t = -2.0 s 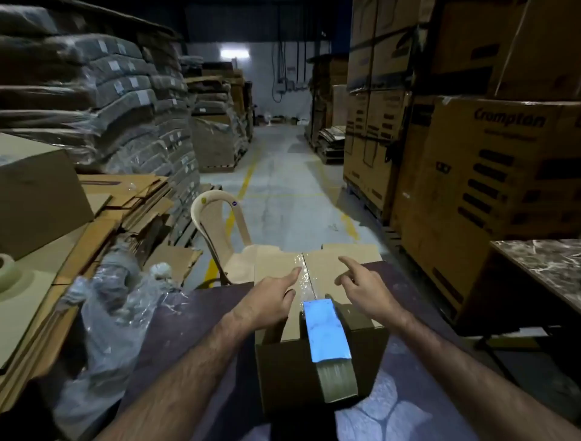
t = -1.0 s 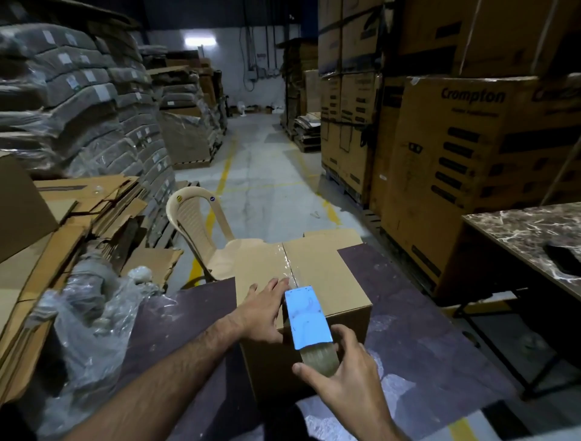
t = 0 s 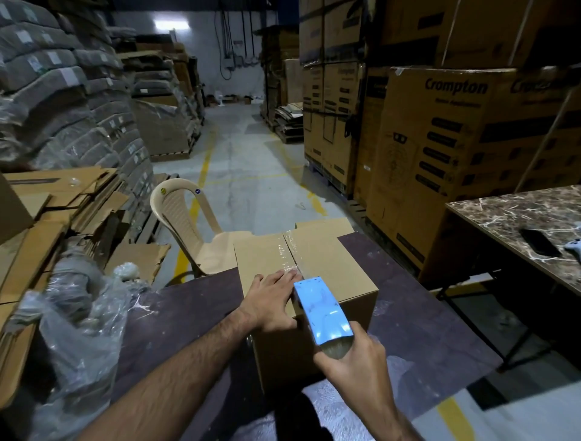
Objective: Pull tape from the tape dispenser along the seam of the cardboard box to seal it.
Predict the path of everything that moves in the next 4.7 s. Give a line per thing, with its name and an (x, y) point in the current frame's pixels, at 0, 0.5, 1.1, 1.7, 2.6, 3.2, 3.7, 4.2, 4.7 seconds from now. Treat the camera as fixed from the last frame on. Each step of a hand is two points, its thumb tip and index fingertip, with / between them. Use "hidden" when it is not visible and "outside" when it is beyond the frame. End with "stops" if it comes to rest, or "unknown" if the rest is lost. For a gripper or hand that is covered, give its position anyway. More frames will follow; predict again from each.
blue tape dispenser with tape roll: (326, 318) (338, 352) (342, 371) (340, 368) (347, 412) (340, 406) (330, 386) (325, 362) (324, 358)
left hand: (308, 320)/(303, 273) (303, 323)/(301, 271) (304, 331)/(323, 285) (294, 336)/(316, 281) (295, 332)/(313, 278) (303, 332)/(309, 286) (308, 327)/(304, 288) (299, 306)/(304, 288) (297, 301)/(301, 287)
right hand: (318, 353)/(335, 337) (328, 396)/(351, 375) (320, 412)/(354, 368) (326, 412)/(356, 361) outside/(352, 406) (327, 423)/(349, 360) (312, 372)/(330, 344) (305, 339)/(319, 327) (304, 332)/(321, 325)

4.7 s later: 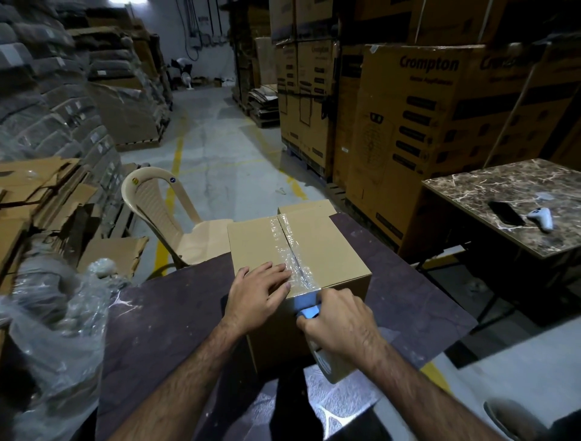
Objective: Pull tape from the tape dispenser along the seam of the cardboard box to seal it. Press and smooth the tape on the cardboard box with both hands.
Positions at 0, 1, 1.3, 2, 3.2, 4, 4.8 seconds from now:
blue tape dispenser with tape roll: (319, 334) (361, 350) (406, 313) (412, 317) (409, 333) stops
left hand: (288, 281)/(291, 268) (306, 293)/(293, 272) (373, 307)/(380, 294) (407, 322)/(417, 331) (354, 273)/(360, 262) (294, 272)/(288, 252) (289, 268)/(286, 250)
right hand: (298, 311)/(314, 302) (347, 338)/(358, 322) (383, 325)/(405, 295) (419, 366)/(413, 324) (402, 277)/(387, 260) (311, 272)/(300, 256) (304, 263)/(295, 251)

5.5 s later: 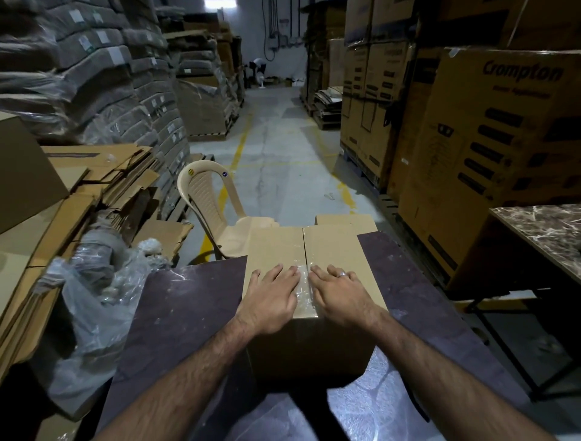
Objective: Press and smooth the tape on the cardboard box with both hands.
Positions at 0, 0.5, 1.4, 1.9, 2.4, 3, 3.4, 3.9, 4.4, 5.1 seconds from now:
left hand: (295, 289)/(300, 269) (295, 291)/(301, 273) (297, 329)/(303, 291) (295, 327)/(302, 297) (294, 326)/(303, 302) (302, 323)/(306, 280) (307, 319)/(300, 272) (285, 284)/(280, 258) (281, 283)/(279, 258) (289, 288)/(290, 262)
right hand: (313, 287)/(310, 271) (313, 288)/(309, 275) (320, 328)/(311, 290) (323, 327)/(314, 300) (326, 326)/(316, 302) (321, 321)/(312, 288) (312, 311)/(306, 283) (299, 297)/(300, 278) (295, 284)/(297, 265) (323, 279)/(317, 261)

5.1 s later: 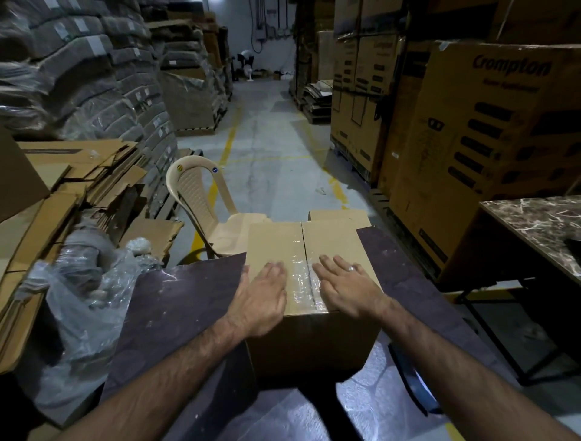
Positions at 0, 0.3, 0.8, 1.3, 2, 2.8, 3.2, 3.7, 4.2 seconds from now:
left hand: (288, 287)/(287, 260) (314, 316)/(307, 269) (313, 325)/(312, 266) (316, 320)/(314, 268) (308, 324)/(307, 270) (293, 339)/(291, 295) (284, 345)/(289, 294) (291, 340)/(292, 294) (298, 315)/(296, 296)
right hand: (322, 278)/(316, 259) (325, 272)/(316, 258) (331, 268)/(319, 260) (332, 266)/(320, 260) (318, 294)/(319, 284) (316, 325)/(327, 292) (312, 336)/(325, 295) (321, 334)/(326, 297) (315, 317)/(328, 299)

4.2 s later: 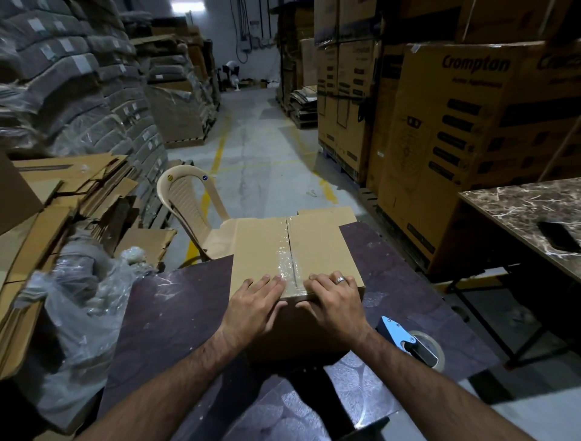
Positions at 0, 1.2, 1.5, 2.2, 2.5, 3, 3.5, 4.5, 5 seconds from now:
left hand: (282, 300)/(281, 284) (274, 293)/(282, 282) (274, 293)/(282, 283) (275, 291)/(281, 283) (276, 291)/(282, 282) (276, 291)/(282, 281) (282, 311)/(281, 285) (274, 296)/(283, 284) (274, 294)/(282, 284)
right hand: (298, 301)/(310, 285) (287, 313)/(312, 288) (285, 298)/(313, 291) (281, 299)/(312, 292) (284, 293)/(310, 293) (303, 294)/(304, 285) (298, 309)/(308, 283) (302, 308)/(309, 287) (294, 293)/(311, 292)

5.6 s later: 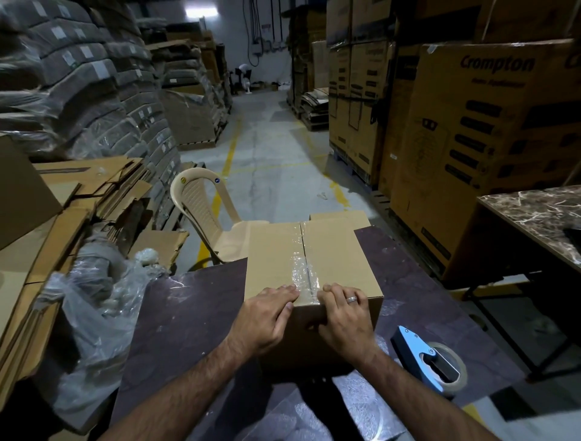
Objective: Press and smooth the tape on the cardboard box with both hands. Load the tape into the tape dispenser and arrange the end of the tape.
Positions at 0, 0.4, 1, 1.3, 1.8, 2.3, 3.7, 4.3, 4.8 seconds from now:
blue tape dispenser with tape roll: (428, 362) (428, 362) (428, 362) (428, 362) (428, 362) (428, 362) (428, 362) (428, 362) (443, 363)
left hand: (289, 304)/(298, 293) (289, 304)/(297, 294) (290, 304)/(297, 294) (289, 304)/(297, 294) (279, 289)/(281, 269) (276, 290)/(274, 267) (280, 290)/(281, 274) (412, 344)/(415, 324) (426, 367)/(417, 346)
right hand: (314, 330)/(322, 296) (316, 308)/(322, 297) (294, 320)/(323, 301) (317, 324)/(319, 297) (311, 317)/(313, 299) (297, 313)/(294, 279) (344, 308)/(332, 290) (449, 329)/(448, 321) (446, 368)/(462, 371)

